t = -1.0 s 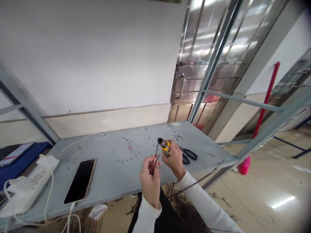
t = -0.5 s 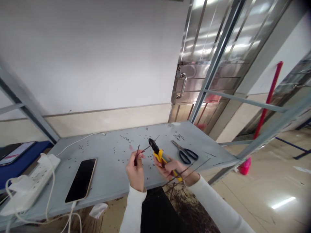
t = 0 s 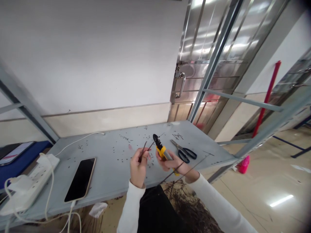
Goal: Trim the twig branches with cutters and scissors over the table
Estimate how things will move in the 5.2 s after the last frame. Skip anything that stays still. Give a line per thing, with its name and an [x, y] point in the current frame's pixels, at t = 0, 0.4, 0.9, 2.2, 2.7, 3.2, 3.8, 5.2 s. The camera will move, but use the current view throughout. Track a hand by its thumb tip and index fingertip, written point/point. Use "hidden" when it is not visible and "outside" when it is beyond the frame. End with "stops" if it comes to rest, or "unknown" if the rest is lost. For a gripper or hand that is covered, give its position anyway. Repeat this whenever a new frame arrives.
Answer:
yellow-handled cutters: [162, 152] [166, 144] [166, 159] hidden [165, 153] [165, 156] stops
dark-handled scissors: [183, 151] [183, 151] [183, 151] [183, 151] [183, 151] [183, 151] [183, 151] [183, 141]
left hand: [148, 151]/[150, 151] [149, 151]/[151, 154] [150, 150]/[151, 152] [145, 149]/[147, 148] [145, 149]/[147, 149] [144, 147]/[146, 148] [153, 156]/[151, 153] [149, 155]/[147, 152]
right hand: [165, 166]/[162, 159] [170, 150]/[167, 144] [173, 173]/[166, 164] unknown

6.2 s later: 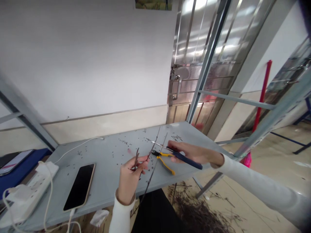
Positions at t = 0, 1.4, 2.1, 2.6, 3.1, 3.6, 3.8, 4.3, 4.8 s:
yellow-handled cutters: [163, 159] [163, 159] [163, 159] [163, 159] [163, 159] [163, 159] [163, 157] [161, 149] [160, 147]
dark-handled scissors: [177, 154] [177, 157] [171, 153] [175, 154] [195, 156] [187, 156] stops
bunch of brown twigs: [135, 166] [152, 165] [142, 164] [136, 165] [134, 167] [134, 170] [133, 172] [130, 171] [129, 172]
left hand: [147, 161]/[147, 157] [148, 164]/[151, 157] [149, 159]/[151, 156] [147, 159]/[147, 156] [145, 159]/[145, 157] [147, 162]/[146, 160] [146, 163]/[145, 161] [141, 161]/[141, 159] [140, 162]/[140, 160]
right hand: [169, 159]/[175, 154] [166, 155]/[180, 153] [165, 157]/[172, 150] [169, 160]/[176, 153] [193, 159]/[196, 156] [173, 162]/[172, 152] [167, 171]/[165, 156] [166, 158]/[160, 152] [171, 159]/[159, 148]

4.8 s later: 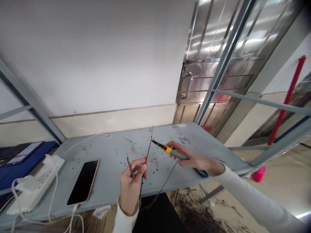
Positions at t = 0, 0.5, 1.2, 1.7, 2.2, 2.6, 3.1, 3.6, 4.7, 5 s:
yellow-handled cutters: [170, 151] [168, 152] [164, 150] [159, 155] [166, 163] [171, 152] [176, 163] [174, 169] [176, 169] [176, 163]
bunch of brown twigs: [133, 173] [135, 174] [139, 175] [136, 164] [141, 162] [143, 167] [140, 163] [143, 166] [147, 168] [145, 169]
left hand: [145, 164]/[145, 161] [147, 165]/[149, 163] [153, 167]/[152, 165] [143, 157]/[144, 154] [148, 156]/[150, 155] [153, 162]/[155, 160] [149, 159]/[151, 158] [152, 160]/[154, 158] [153, 162]/[155, 160] [153, 163]/[154, 162]
right hand: [179, 163]/[166, 150] [176, 162]/[164, 150] [166, 152]/[165, 144] [158, 166]/[158, 159] [171, 175]/[164, 169] [173, 162]/[172, 151] [179, 174]/[178, 166] [178, 183]/[170, 172] [184, 181]/[177, 176] [176, 173]/[175, 165]

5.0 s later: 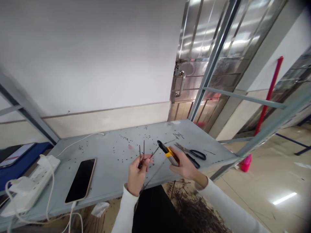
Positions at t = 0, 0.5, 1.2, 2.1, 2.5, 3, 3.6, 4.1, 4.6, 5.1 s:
yellow-handled cutters: [169, 154] [172, 154] [170, 159] [172, 175] [173, 164] [174, 153] [255, 152] [210, 152] [166, 156] [166, 154]
bunch of brown twigs: [141, 163] [139, 162] [142, 163] [139, 160] [140, 163] [149, 174] [123, 167] [129, 165] [133, 165] [131, 167]
left hand: [148, 157]/[150, 156] [148, 157]/[150, 158] [150, 159]/[152, 157] [149, 157]/[150, 159] [152, 160]/[154, 163] [156, 165]/[161, 170] [130, 160]/[132, 159] [138, 158]/[139, 156] [140, 155]/[143, 153] [138, 158]/[142, 166]
right hand: [170, 166]/[169, 158] [178, 164]/[176, 158] [173, 175]/[171, 166] [183, 196]/[176, 185] [175, 181]/[173, 172] [174, 156]/[177, 154] [234, 157]/[237, 155] [200, 151]/[203, 150] [167, 163]/[168, 156] [164, 160]/[167, 153]

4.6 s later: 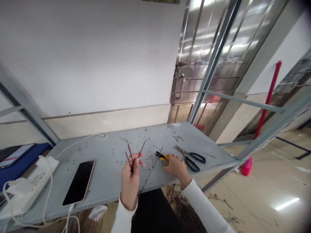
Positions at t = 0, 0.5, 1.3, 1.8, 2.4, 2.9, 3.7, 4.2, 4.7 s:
dark-handled scissors: [189, 156] [189, 156] [189, 156] [189, 156] [189, 156] [189, 156] [189, 157] [185, 161] [167, 174]
bunch of brown twigs: [132, 167] [130, 170] [129, 165] [128, 164] [135, 170] [141, 166] [138, 166] [135, 167] [134, 169]
left hand: [139, 157]/[142, 156] [138, 161]/[141, 169] [136, 154]/[138, 154] [134, 154]/[136, 153] [147, 164]/[147, 160] [153, 162]/[151, 161] [152, 161]/[150, 159] [145, 156]/[145, 156] [142, 154]/[142, 153]
right hand: [166, 166]/[168, 159] [164, 162]/[167, 156] [151, 192]/[141, 177] [152, 198]/[141, 200] [154, 152]/[150, 154] [162, 150]/[156, 150] [192, 162]/[193, 157] [186, 164]/[187, 158] [164, 179]/[168, 170]

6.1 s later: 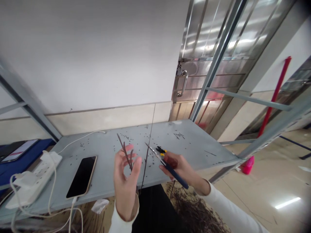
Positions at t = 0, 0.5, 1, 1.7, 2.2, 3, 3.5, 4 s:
dark-handled scissors: [167, 166] [164, 156] [163, 156] [176, 159] [180, 161] [177, 163] [180, 163] [185, 169]
bunch of brown twigs: [132, 168] [141, 168] [147, 167] [139, 156] [141, 157] [141, 158] [143, 159] [137, 159]
left hand: [138, 157]/[132, 149] [139, 171]/[97, 162] [153, 167]/[142, 150] [145, 156]/[146, 153] [148, 160]/[149, 157] [148, 162]/[150, 158] [150, 165]/[150, 161] [146, 170]/[148, 166]
right hand: [158, 170]/[168, 168] [154, 156]/[164, 161] [153, 154]/[160, 159] [169, 161]/[170, 162] [176, 165]/[170, 161] [171, 166]/[173, 164] [170, 168]/[178, 164] [186, 179]/[178, 173]

